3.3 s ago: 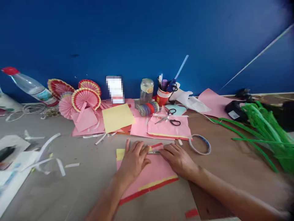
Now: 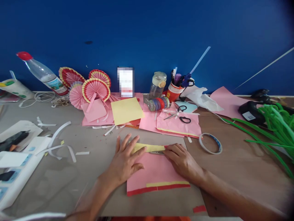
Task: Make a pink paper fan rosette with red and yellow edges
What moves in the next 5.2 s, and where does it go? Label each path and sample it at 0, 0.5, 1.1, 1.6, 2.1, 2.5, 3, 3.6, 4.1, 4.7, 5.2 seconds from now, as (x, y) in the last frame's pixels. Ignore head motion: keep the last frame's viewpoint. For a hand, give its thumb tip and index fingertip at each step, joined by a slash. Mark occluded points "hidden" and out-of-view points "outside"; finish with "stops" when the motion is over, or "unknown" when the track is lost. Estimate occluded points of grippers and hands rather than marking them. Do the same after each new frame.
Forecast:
pink paper sheet with red and yellow edges: (156, 170) (155, 175) (156, 175) (155, 175) (156, 174) (155, 175) (155, 175) (156, 175) (154, 175) (146, 169) (145, 168)
silver craft knife: (163, 153) (158, 157) (154, 159) (149, 159) (149, 160) (148, 161) (153, 142) (158, 124) (162, 125) stops
yellow paper strip: (149, 148) (148, 151) (147, 151) (144, 151) (142, 152) (142, 151) (140, 149) (137, 150) (135, 151) (158, 134) (158, 153)
left hand: (144, 165)/(146, 147) (141, 168)/(142, 149) (141, 168)/(143, 148) (137, 171)/(138, 148) (131, 174)/(133, 154) (131, 174)/(133, 154) (130, 175)/(130, 150) (140, 185)/(141, 167) (138, 185)/(141, 168) (137, 181)/(145, 166) (155, 198)/(154, 179)
right hand: (171, 154)/(163, 154) (165, 155)/(159, 157) (162, 159)/(155, 159) (158, 159)/(151, 159) unknown

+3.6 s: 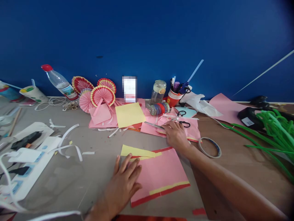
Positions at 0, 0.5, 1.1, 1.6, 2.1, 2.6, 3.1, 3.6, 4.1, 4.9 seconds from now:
pink paper sheet with red and yellow edges: (156, 176) (155, 176) (147, 169) (145, 169) (145, 168) (144, 165) stops
yellow paper strip: (139, 152) (136, 152) (158, 136) (158, 153) (169, 158) (142, 162) (136, 159) (162, 171) (164, 164) (165, 161)
left hand: (140, 185)/(142, 168) (139, 185)/(141, 168) (138, 180)/(146, 166) (155, 198)/(154, 179) (157, 182)/(160, 172) (139, 160)/(137, 152) (124, 151)/(120, 149) (142, 166)/(145, 167) (156, 164)/(160, 169) (156, 167)/(161, 165)
right hand: (168, 130)/(162, 127) (146, 154)/(147, 152) (166, 145)/(161, 137) (168, 150)/(166, 152) (188, 168)/(176, 162) (159, 170)/(153, 172) (154, 167)/(155, 170) (185, 180)/(176, 178) (168, 164)/(162, 162) (169, 161)/(167, 159)

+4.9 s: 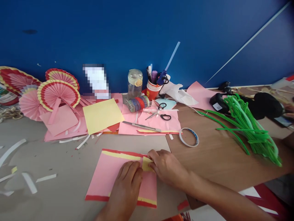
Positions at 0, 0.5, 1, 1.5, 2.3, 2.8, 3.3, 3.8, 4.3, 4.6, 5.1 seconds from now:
pink paper sheet with red and yellow edges: (123, 177) (123, 177) (123, 177) (123, 177) (123, 177) (123, 177) (123, 177) (123, 177) (121, 180) (109, 186) (113, 185)
yellow paper strip: (147, 165) (144, 165) (145, 165) (146, 166) (148, 165) (149, 165) (149, 165) (150, 164) (153, 163) (139, 158) (134, 157)
left hand: (138, 175)/(144, 169) (138, 175)/(143, 175) (138, 175)/(145, 167) (137, 175)/(145, 166) (135, 177)/(144, 166) (135, 178)/(144, 167) (134, 178)/(145, 167) (134, 179)/(144, 167) (131, 177)/(140, 166) (128, 173)/(131, 165) (125, 168)/(130, 162)
right hand: (153, 163)/(150, 160) (150, 162)/(150, 165) (149, 162)/(149, 164) (150, 163)/(149, 164) (162, 167)/(151, 162) (162, 166)/(153, 163) (163, 165)/(153, 162) (165, 164)/(155, 162) (176, 159)/(165, 155) (155, 156)/(148, 150) (145, 158)/(140, 159)

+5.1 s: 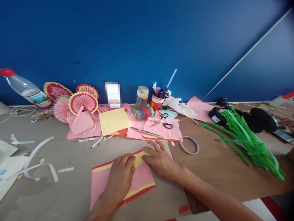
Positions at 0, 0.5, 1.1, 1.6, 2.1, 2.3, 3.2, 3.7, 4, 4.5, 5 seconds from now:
pink paper sheet with red and yellow edges: (120, 182) (122, 179) (121, 174) stops
yellow paper strip: (139, 158) (137, 156) (136, 153) (135, 153) (137, 151) (137, 151) (139, 150) (141, 148) (140, 153) (138, 154) (143, 146)
left hand: (132, 167)/(136, 162) (132, 162)/(134, 162) (129, 154)/(131, 157) (129, 155)/(130, 157) (129, 156)/(132, 152) (129, 157)/(134, 157) (128, 164)/(136, 156) (127, 164)/(135, 159) (130, 161)/(134, 161) (130, 155)/(133, 152) (129, 148)/(133, 151)
right hand: (150, 159)/(145, 160) (146, 153)/(146, 156) (142, 150)/(144, 153) (140, 149)/(142, 151) (143, 148)/(142, 146) (145, 146)/(142, 143) (153, 158)/(145, 155) (169, 150)/(157, 147) (151, 152)/(143, 147) (150, 152)/(140, 148) (167, 123)/(160, 116)

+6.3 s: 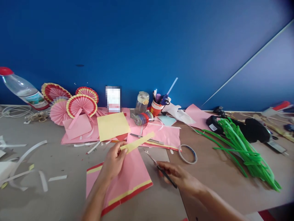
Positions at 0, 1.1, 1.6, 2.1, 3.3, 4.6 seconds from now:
pink paper sheet with red and yellow edges: (118, 180) (118, 180) (118, 180) (118, 180) (117, 188) (119, 185)
silver craft knife: (148, 139) (148, 139) (148, 139) (148, 139) (148, 139) (155, 163)
yellow paper strip: (136, 143) (137, 145) (136, 146) (133, 148) (140, 165) (142, 169)
black-handled scissors: (161, 169) (146, 161) (145, 160) (146, 161) (156, 128) (156, 129)
short yellow paper offcut: hidden hidden hidden (145, 143) (149, 132) (150, 131)
left hand: (126, 148)/(127, 145) (129, 149)/(130, 146) (129, 150)/(130, 147) (129, 149)/(129, 146) (134, 164)/(137, 170) (136, 170)/(137, 172)
right hand: (162, 179)/(152, 167) (144, 166)/(138, 164) (143, 167)/(138, 166) (143, 165)/(140, 165) (161, 130)/(159, 129) (160, 163)/(154, 164)

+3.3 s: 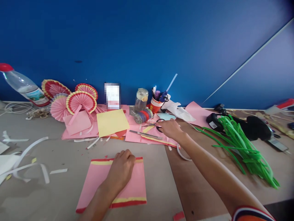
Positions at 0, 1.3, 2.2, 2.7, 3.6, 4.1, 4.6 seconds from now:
pink paper sheet with red and yellow edges: (114, 181) (115, 180) (117, 177) stops
silver craft knife: (146, 135) (152, 158) (153, 160) (153, 162) (152, 167) (155, 169) (154, 171)
left hand: (131, 159)/(134, 165) (133, 165)/(135, 167) (132, 165)/(136, 168) (134, 161)/(135, 166) (140, 166)/(141, 165) (142, 172)/(141, 165) (141, 173)/(140, 165)
right hand: (160, 127)/(158, 126) (157, 158)/(152, 159) (158, 159)/(154, 160) (160, 162)/(154, 161) (161, 172)/(152, 165) (164, 174)/(154, 168) (163, 177)/(154, 170)

